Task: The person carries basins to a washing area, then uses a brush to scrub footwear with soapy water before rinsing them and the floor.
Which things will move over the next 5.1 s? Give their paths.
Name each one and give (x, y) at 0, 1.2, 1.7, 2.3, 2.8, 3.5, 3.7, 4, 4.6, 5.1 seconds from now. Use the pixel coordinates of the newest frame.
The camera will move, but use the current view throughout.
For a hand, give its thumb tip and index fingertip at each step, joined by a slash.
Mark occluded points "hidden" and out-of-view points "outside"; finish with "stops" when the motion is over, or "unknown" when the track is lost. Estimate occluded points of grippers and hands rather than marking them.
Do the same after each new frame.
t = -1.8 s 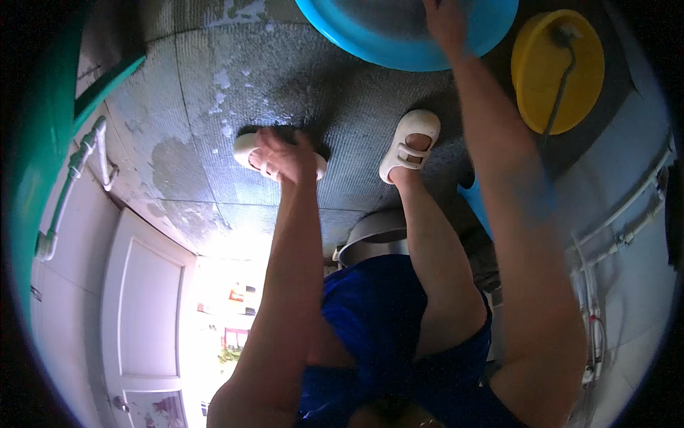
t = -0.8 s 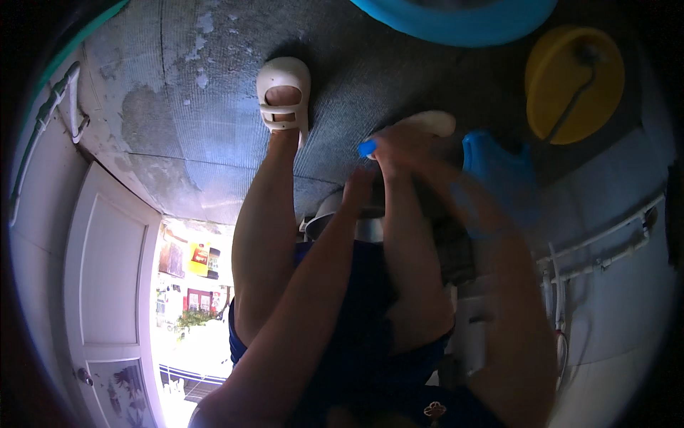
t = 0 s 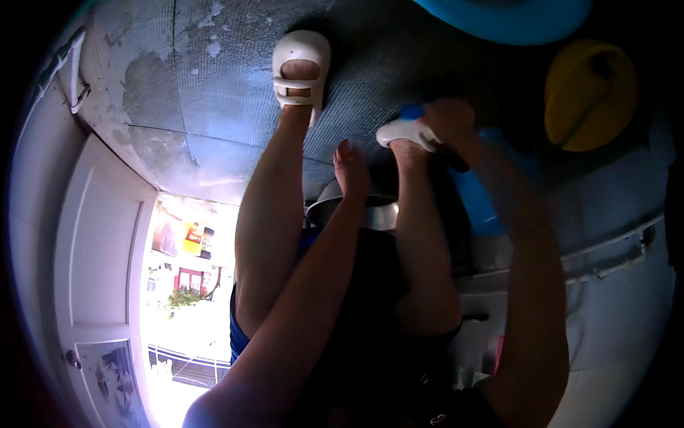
blue scrub brush: (414, 111) hidden (389, 138) (381, 141) (397, 136) (461, 97) (445, 90) (466, 116) (459, 87) (467, 102)
left hand: (358, 148)/(352, 143) (362, 134)/(356, 131) (377, 127)/(368, 122) (371, 132)/(364, 127) (366, 126)/(364, 122) (431, 129)/(423, 104) (427, 129)/(420, 101) (420, 132)/(414, 100) (410, 117)/(409, 93) (413, 112)/(403, 88)
right hand: (424, 122)/(435, 121) (383, 147)/(387, 146) (399, 131)/(404, 128) (389, 141)/(392, 140) (407, 141)/(418, 131) (460, 116)/(472, 104) (453, 106)/(465, 93) (463, 124)/(473, 111) (465, 102)/(464, 96) (470, 112)/(469, 106)

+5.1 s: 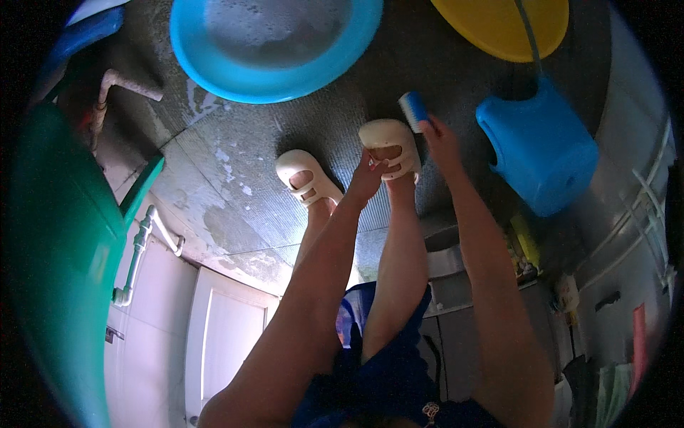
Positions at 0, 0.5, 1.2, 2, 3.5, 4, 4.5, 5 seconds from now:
blue scrub brush: (415, 111) (418, 148) (420, 187) (394, 143) (398, 153) (397, 179) (392, 143) (353, 132)
left hand: (386, 156)/(372, 143) (370, 151)/(360, 137) (361, 166)/(373, 143) (359, 166)/(373, 144) (339, 145)/(353, 119) (335, 145)/(354, 123) (349, 176)/(337, 149) (372, 171)/(352, 149)
right hand: (419, 119)/(425, 111) outside (425, 190)/(428, 189) (395, 150)/(402, 153) (398, 161)/(399, 165) (395, 188)/(391, 194) (397, 148)/(401, 156) (356, 136)/(383, 128)

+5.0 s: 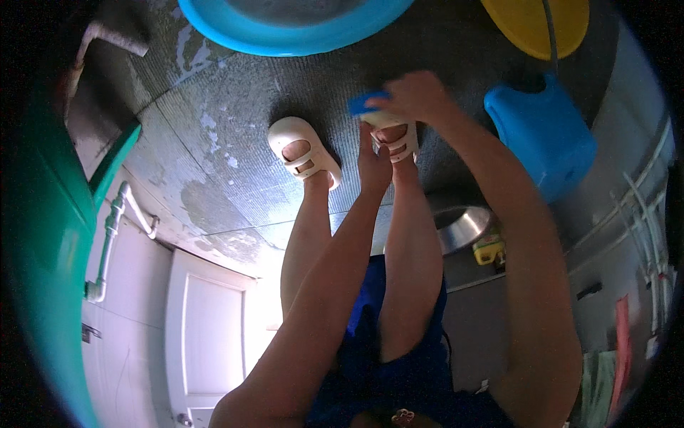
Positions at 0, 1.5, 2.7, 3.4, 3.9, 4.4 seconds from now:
blue scrub brush: (368, 103) (444, 111) (432, 115) (381, 97) (389, 88) outside
left hand: (383, 146)/(363, 121) (401, 145)/(387, 123) (399, 147)/(383, 127) (408, 163)/(394, 145) (400, 160)/(393, 146) (250, 56)/(235, 46)
right hand: (372, 107)/(399, 102) (452, 107)/(440, 125) (437, 122)/(448, 128) (375, 97)/(403, 83) (397, 85)/(423, 74) outside

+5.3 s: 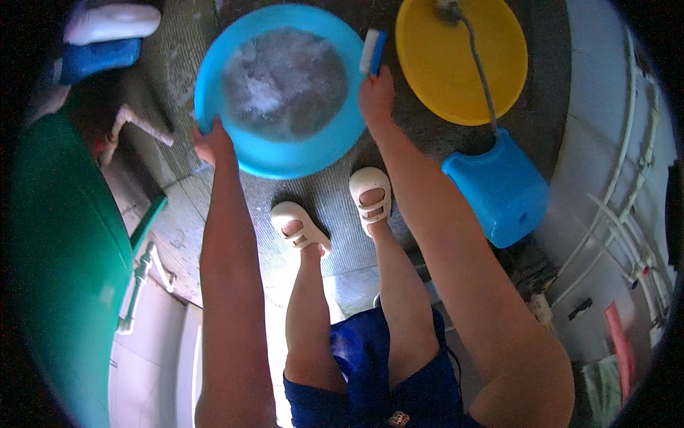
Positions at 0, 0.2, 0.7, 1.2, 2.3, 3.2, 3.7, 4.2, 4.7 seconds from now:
blue scrub brush: (373, 53) (403, 86) (456, 129) (441, 113) (621, 288) (535, 213) (522, 172) (524, 190) (525, 189)
light blue plastic basin: (283, 91) (302, 98) (397, 135) (448, 108) (581, 142) (558, 178) (553, 201) (544, 197) (536, 176)
left hand: (217, 117)/(202, 123) (210, 112)/(199, 119) (295, 82)/(276, 80) outside (551, 132)/(539, 122) (539, 172)/(530, 164) (534, 196)/(527, 193) (527, 187)/(519, 182) (520, 170)/(511, 162)
right hand: (369, 78)/(374, 70) (397, 107)/(399, 97) (457, 153)/(463, 147) (447, 137)/(442, 137) (627, 282)/(623, 285) (553, 213)/(547, 213) (533, 182)/(524, 180) (535, 196)/(531, 201) (541, 196)/(532, 195)

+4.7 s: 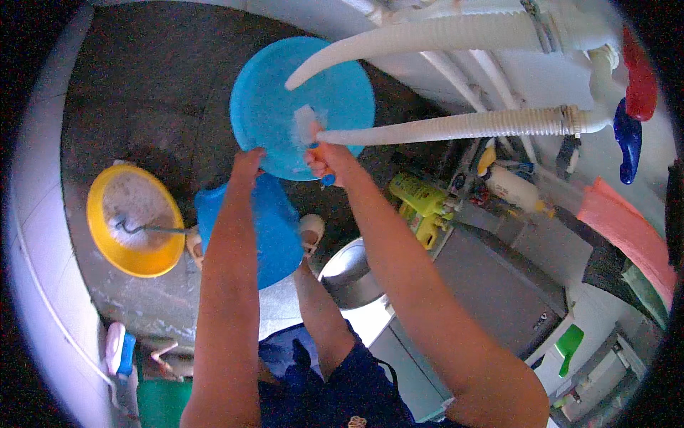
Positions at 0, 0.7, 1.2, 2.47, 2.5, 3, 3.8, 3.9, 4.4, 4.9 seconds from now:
blue scrub brush: (312, 134) (559, 140) (511, 81) stops
light blue plastic basin: (302, 108) (306, 111) (296, 112) (296, 112) (296, 112) (296, 112) (296, 112) (303, 105) (291, 145) (287, 164)
blue plastic stool: (262, 230) (262, 230) (253, 229) (124, 93) (124, 93) (124, 93) hidden hidden hidden hidden
left hand: (265, 154)/(262, 150) (310, 128)/(315, 134) (215, 217)/(201, 218) (103, 132)/(78, 134) (104, 140)/(78, 144) (147, 262)/(134, 268) (240, 123)/(229, 114) (251, 101)/(240, 103) (236, 168)/(223, 164) (233, 188)/(224, 187)
right hand: (311, 137)/(305, 147) (548, 132)/(557, 129) (349, 194)/(352, 178) (208, 125)/(226, 96) (228, 138)/(245, 111) (608, 180)/(617, 157) (376, 133)/(385, 125) (372, 114)/(381, 107) (386, 129)/(377, 124) (385, 144)/(376, 141)

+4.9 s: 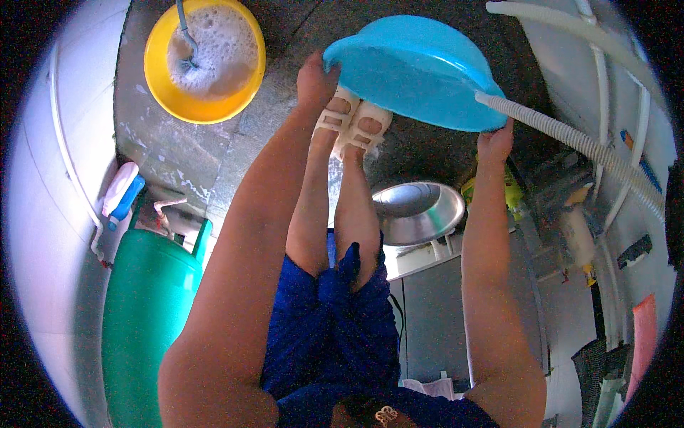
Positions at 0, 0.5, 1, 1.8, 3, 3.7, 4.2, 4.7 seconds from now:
light blue plastic basin: (415, 75) (369, 155) (384, 122) (439, 11) stops
cream slide sandal: (337, 112) (337, 112) (337, 112) (337, 112) (348, 81) (389, 25) (351, 54) (346, 63)
left hand: (337, 68)/(326, 63) (293, 117)/(296, 104) (302, 83)/(302, 67) (260, 161)/(248, 155) (314, 70)/(292, 64) (379, 64)/(307, 16) (360, 90)/(301, 52) (352, 107)/(299, 67)
right hand: (508, 117)/(501, 109) (475, 174)/(457, 192) (509, 148)/(490, 168) (480, 144)/(485, 142) (340, 79)/(327, 86) outside (347, 14)/(338, 20) (348, 28)/(334, 35)

